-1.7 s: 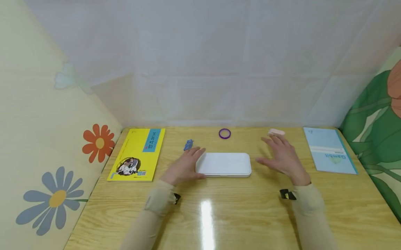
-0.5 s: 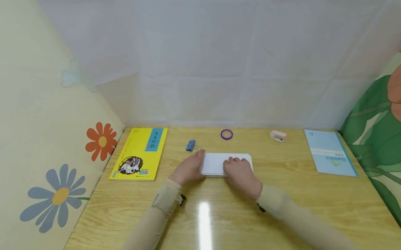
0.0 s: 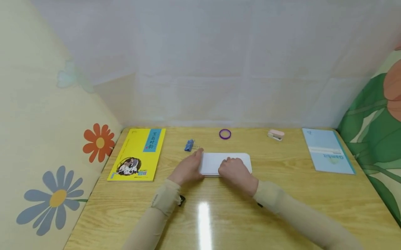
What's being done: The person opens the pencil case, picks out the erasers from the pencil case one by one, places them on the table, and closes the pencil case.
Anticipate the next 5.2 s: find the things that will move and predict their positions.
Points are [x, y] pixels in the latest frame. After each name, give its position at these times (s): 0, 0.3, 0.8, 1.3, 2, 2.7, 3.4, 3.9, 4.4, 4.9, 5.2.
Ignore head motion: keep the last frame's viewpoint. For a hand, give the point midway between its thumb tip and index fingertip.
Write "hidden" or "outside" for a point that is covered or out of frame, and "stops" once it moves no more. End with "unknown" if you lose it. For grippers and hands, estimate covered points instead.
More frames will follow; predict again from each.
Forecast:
white pencil case: [225, 164] [225, 164] [225, 163] [225, 163] [223, 163] [224, 155] stops
right hand: [216, 167] [216, 170] [217, 171] [216, 169] [214, 148] [220, 135] [220, 136] [207, 147] [200, 161] [199, 159] [204, 154]

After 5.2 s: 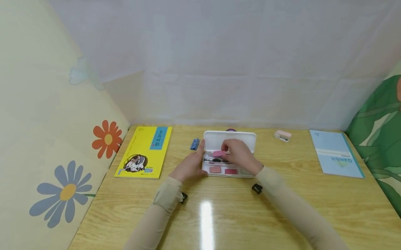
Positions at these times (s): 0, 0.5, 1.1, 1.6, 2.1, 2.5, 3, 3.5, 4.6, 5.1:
pink eraser: [219, 153] [255, 150] [279, 151] stops
magenta-pink eraser: [227, 157] [227, 157] [227, 157] [227, 157] [227, 157] [227, 157] [227, 157] [226, 157] [253, 151] [289, 152]
right hand: [210, 154] [244, 150] [265, 150] [266, 153] [259, 150] [237, 153] [218, 158] [218, 157] [244, 153] [277, 153]

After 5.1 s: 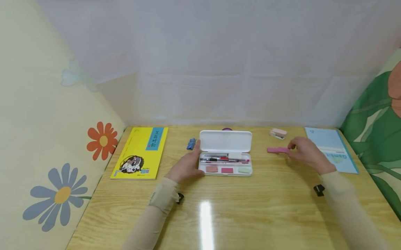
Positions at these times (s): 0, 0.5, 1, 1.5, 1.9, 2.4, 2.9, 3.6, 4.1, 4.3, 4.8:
magenta-pink eraser: [284, 150] [293, 153] stops
white eraser: [235, 156] [235, 156] [235, 156] [235, 156] [235, 156] [235, 156] [235, 155] [242, 154] [259, 153] [265, 155] [274, 159]
right hand: [273, 151] [282, 153] [278, 152] [257, 150] [238, 154] [227, 158] [226, 158] [233, 155] [250, 155] [255, 156] [264, 160]

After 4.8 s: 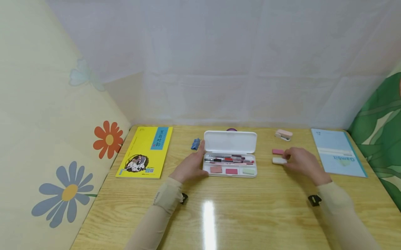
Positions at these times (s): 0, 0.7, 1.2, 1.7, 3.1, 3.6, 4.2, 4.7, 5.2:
salmon-pink eraser: [216, 169] [216, 169] [216, 169] [216, 169] [216, 169] [214, 169] [215, 167] [244, 159] [286, 160]
right hand: [269, 162] [269, 162] [268, 159] [246, 159] [198, 169] [199, 167] [200, 166] [230, 159] [269, 160]

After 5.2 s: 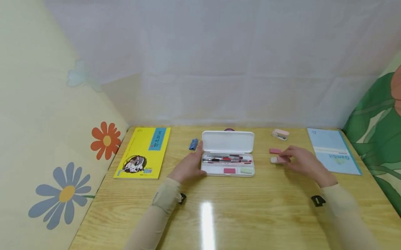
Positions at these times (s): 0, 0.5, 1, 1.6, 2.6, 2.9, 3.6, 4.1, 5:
salmon-pink eraser: [283, 159] [299, 163] [298, 163] hidden [299, 164] stops
dark pink eraser: [229, 171] [229, 171] [229, 171] [229, 171] [229, 171] [229, 171] [229, 171] [228, 171] [244, 165]
right hand: [267, 159] [281, 162] [281, 162] [276, 157] [223, 170] [219, 171] [219, 170] [216, 171] [232, 164]

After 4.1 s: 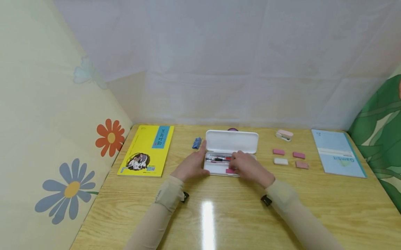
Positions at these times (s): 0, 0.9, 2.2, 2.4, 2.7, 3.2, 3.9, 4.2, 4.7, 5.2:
dark pink eraser: [231, 171] [247, 165] [285, 175] stops
pale green eraser: [249, 171] [249, 171] [249, 171] [249, 171] [249, 171] [249, 171] [248, 170] [247, 170] [247, 169] [258, 167]
right hand: [219, 170] [235, 164] [271, 173] [271, 172] [271, 172] [255, 167] [236, 170] [237, 173] [234, 169] [247, 167]

